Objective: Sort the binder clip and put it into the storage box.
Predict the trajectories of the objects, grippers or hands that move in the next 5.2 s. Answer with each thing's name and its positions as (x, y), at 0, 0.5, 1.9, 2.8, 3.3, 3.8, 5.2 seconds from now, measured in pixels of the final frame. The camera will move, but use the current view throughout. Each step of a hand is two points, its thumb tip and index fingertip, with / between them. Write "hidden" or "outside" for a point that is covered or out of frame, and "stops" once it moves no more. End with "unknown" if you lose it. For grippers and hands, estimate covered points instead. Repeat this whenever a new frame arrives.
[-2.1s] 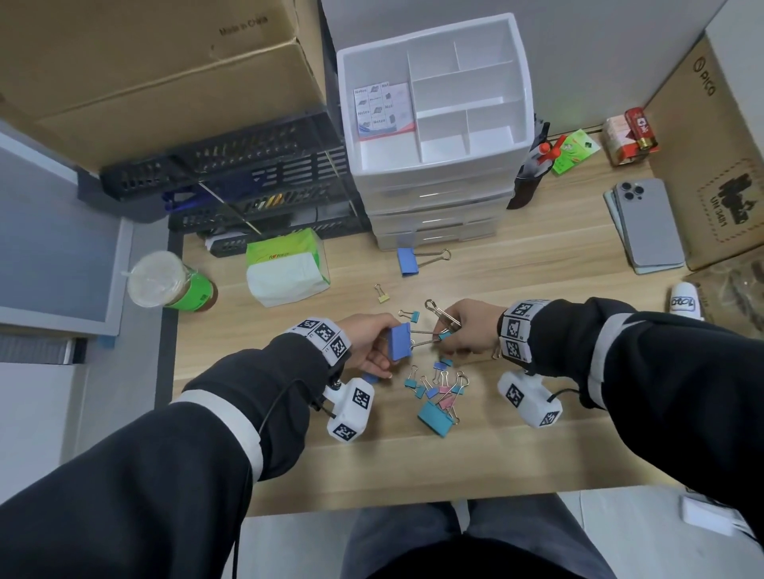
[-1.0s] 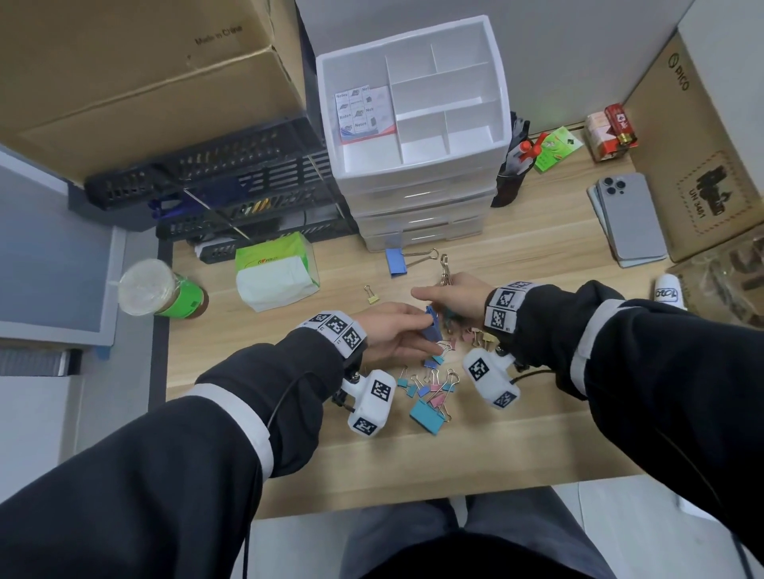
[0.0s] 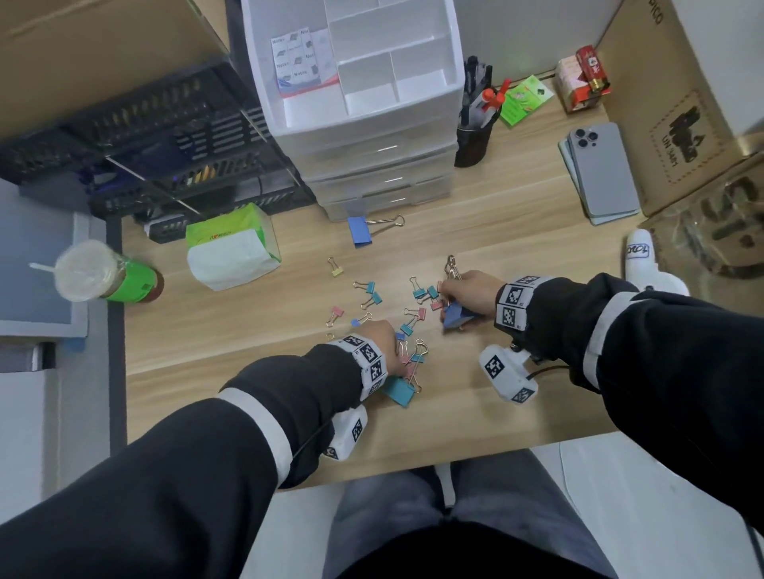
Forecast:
large blue binder clip: (457, 315) (469, 314) (474, 274) (415, 117) outside (415, 34) hidden
large blue binder clip: (359, 232) (359, 232) hidden (368, 135) hidden hidden outside
large teal binder clip: (399, 390) (388, 380) hidden hidden outside (367, 39) (366, 46)
left hand: (409, 369)/(387, 366) (400, 359)/(386, 355) (380, 266)/(370, 257) (377, 116)/(338, 110) outside (354, 6)/(358, 5) outside
right hand: (440, 293)/(444, 304) (453, 288)/(456, 299) (458, 252)/(458, 258) (380, 58)/(382, 65) outside outside outside

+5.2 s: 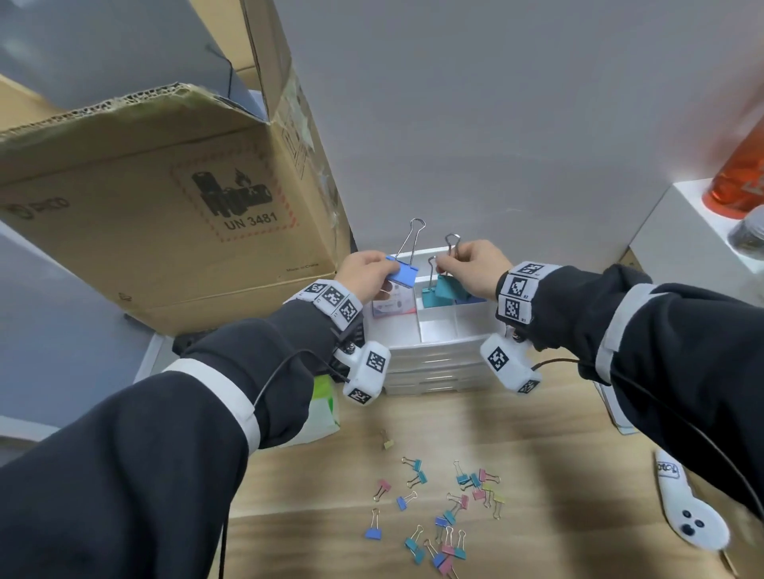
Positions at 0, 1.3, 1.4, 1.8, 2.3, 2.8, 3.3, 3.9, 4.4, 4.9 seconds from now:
large blue binder clip: (402, 273) (469, 288) stops
left hand: (393, 270)/(398, 273) (413, 275)/(411, 257) (417, 275)/(418, 255) (423, 266)/(429, 286) (409, 282)/(417, 283) (401, 382)/(409, 382) (405, 472)/(410, 475) (431, 475)/(422, 470) (400, 447)/(396, 468) (406, 450)/(409, 448)
right hand: (438, 259)/(443, 274) (466, 264)/(462, 266) (467, 267)/(458, 259) (468, 264)/(464, 261) (474, 271)/(466, 243) (444, 400)/(437, 399) (475, 475)/(467, 474) (480, 473)/(472, 476) (451, 478)/(462, 467) (468, 461)/(462, 480)

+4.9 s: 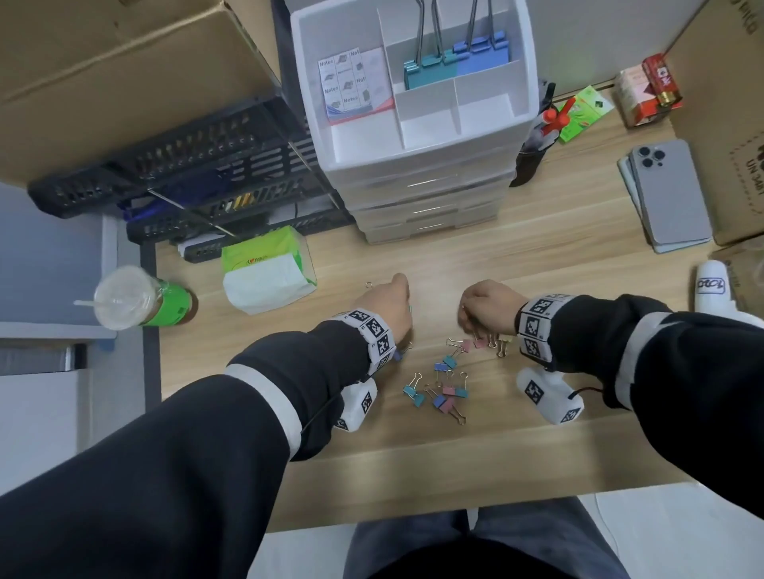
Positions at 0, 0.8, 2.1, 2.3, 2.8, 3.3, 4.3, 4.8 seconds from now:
bunch of small teal binder clips: hidden hidden (472, 383) (474, 377) (480, 360) (491, 362) (493, 358) (474, 349)
left hand: (396, 301)/(400, 298) (401, 305)/(396, 319) (402, 362)/(397, 376) (404, 365)/(392, 384) (414, 393)/(410, 380) (414, 393)/(410, 388) (434, 367)/(417, 361) (465, 334)/(453, 321)
right hand: (471, 304)/(465, 324) (450, 353)/(457, 349) (466, 390)/(477, 379) (464, 367)/(481, 380) (460, 345)/(472, 371) (469, 349)/(479, 373) (469, 348)/(487, 358) (450, 332)/(443, 343)

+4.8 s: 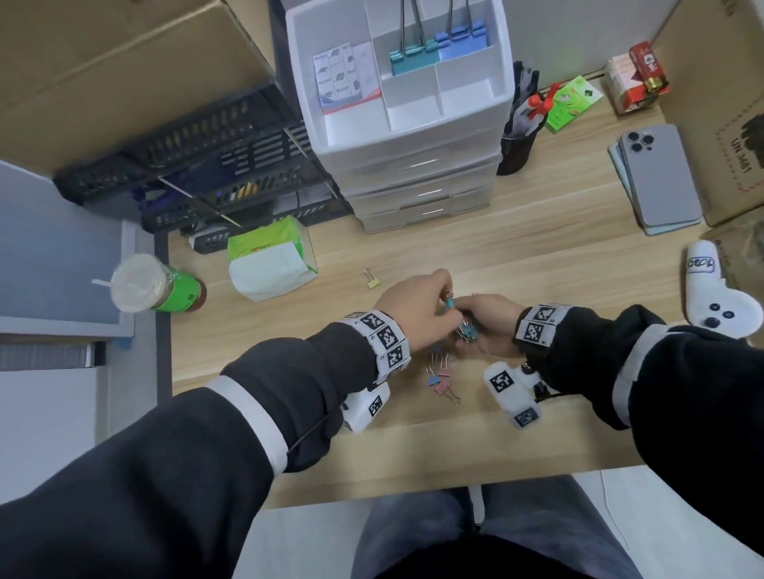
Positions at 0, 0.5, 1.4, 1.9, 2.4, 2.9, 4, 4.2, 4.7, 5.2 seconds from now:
bunch of small teal binder clips: (464, 326) (470, 283) (497, 39) outside (401, 3) (386, 20) (386, 20) (386, 20) (386, 20) hidden
left hand: (454, 312)/(443, 299) (479, 288)/(484, 270) (339, 36)/(333, 11) (354, 60)/(321, 8) (358, 80)/(325, 84) (353, 80)/(324, 84) (350, 107)/(329, 96) (349, 116)/(344, 101) (369, 266)/(365, 266) (433, 354)/(429, 348)
right hand: (442, 311)/(435, 323) (471, 272)/(459, 276) (470, 27)/(474, 24) outside outside outside outside outside (415, 214)/(412, 220) (473, 305)/(470, 294)

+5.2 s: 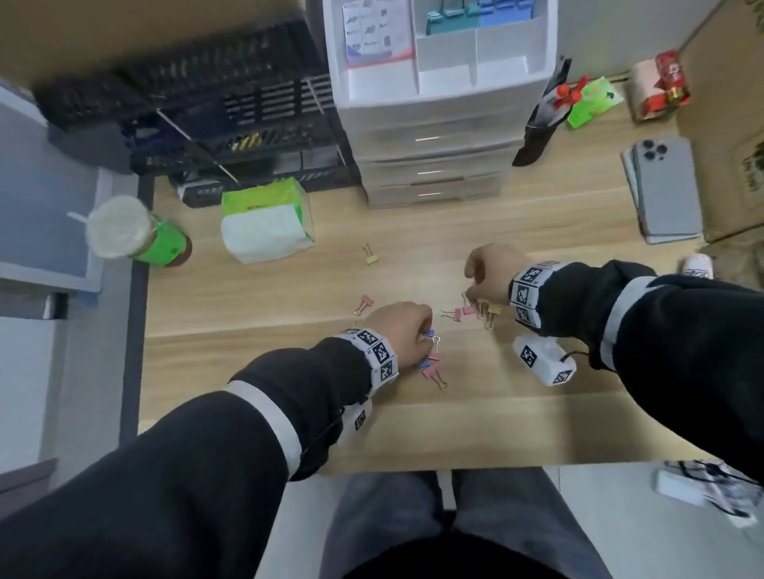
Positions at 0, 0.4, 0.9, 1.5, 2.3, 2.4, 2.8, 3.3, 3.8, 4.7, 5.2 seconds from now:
bunch of small pink binder clips: (457, 315) (463, 313) (461, 314) (469, 295) (477, 280) (478, 280) (443, 312) (439, 309) (453, 292) (481, 257) hidden
left hand: (427, 338)/(423, 332) (437, 364)/(434, 345) (428, 362)/(432, 361) (435, 349)/(442, 346) (438, 344)/(438, 349) (437, 343)/(436, 347) (436, 348)/(438, 351) (421, 330)/(421, 328) (430, 355)/(444, 356) (391, 286)/(378, 315) (345, 303)/(350, 296)
right hand: (472, 294)/(470, 282) (482, 274)/(480, 279) (465, 319)/(469, 300) (474, 298)/(471, 296) (484, 269)/(475, 281) (485, 269)/(475, 279) (447, 297)/(452, 296) (440, 310)/(443, 296) (469, 269)/(470, 277) (477, 256)/(479, 255) (447, 256)/(435, 261)

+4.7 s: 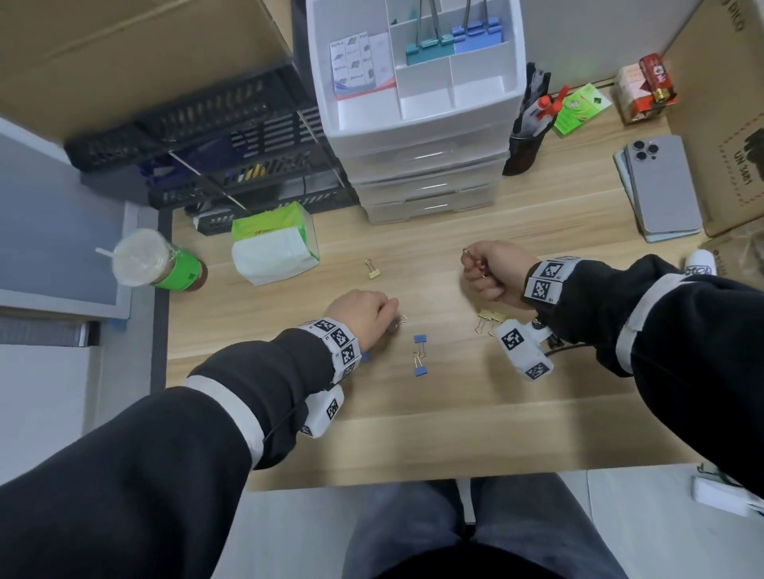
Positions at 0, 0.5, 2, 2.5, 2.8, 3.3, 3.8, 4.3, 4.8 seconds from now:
bunch of small pink binder clips: (476, 265) hidden (460, 275) (469, 218) (480, 46) outside outside outside outside
left hand: (391, 298)/(380, 327) (349, 317)/(353, 310) (446, 279)/(460, 254) (416, 180)/(423, 173) (360, 95)/(359, 65) (356, 68)/(342, 42) (365, 56)/(347, 41) (362, 54)/(347, 42) (362, 59)/(346, 49)
right hand: (472, 265)/(473, 264) (443, 267)/(432, 271) (441, 258)/(430, 264) (446, 201)/(451, 209) (458, 29)/(480, 32) outside outside outside unknown

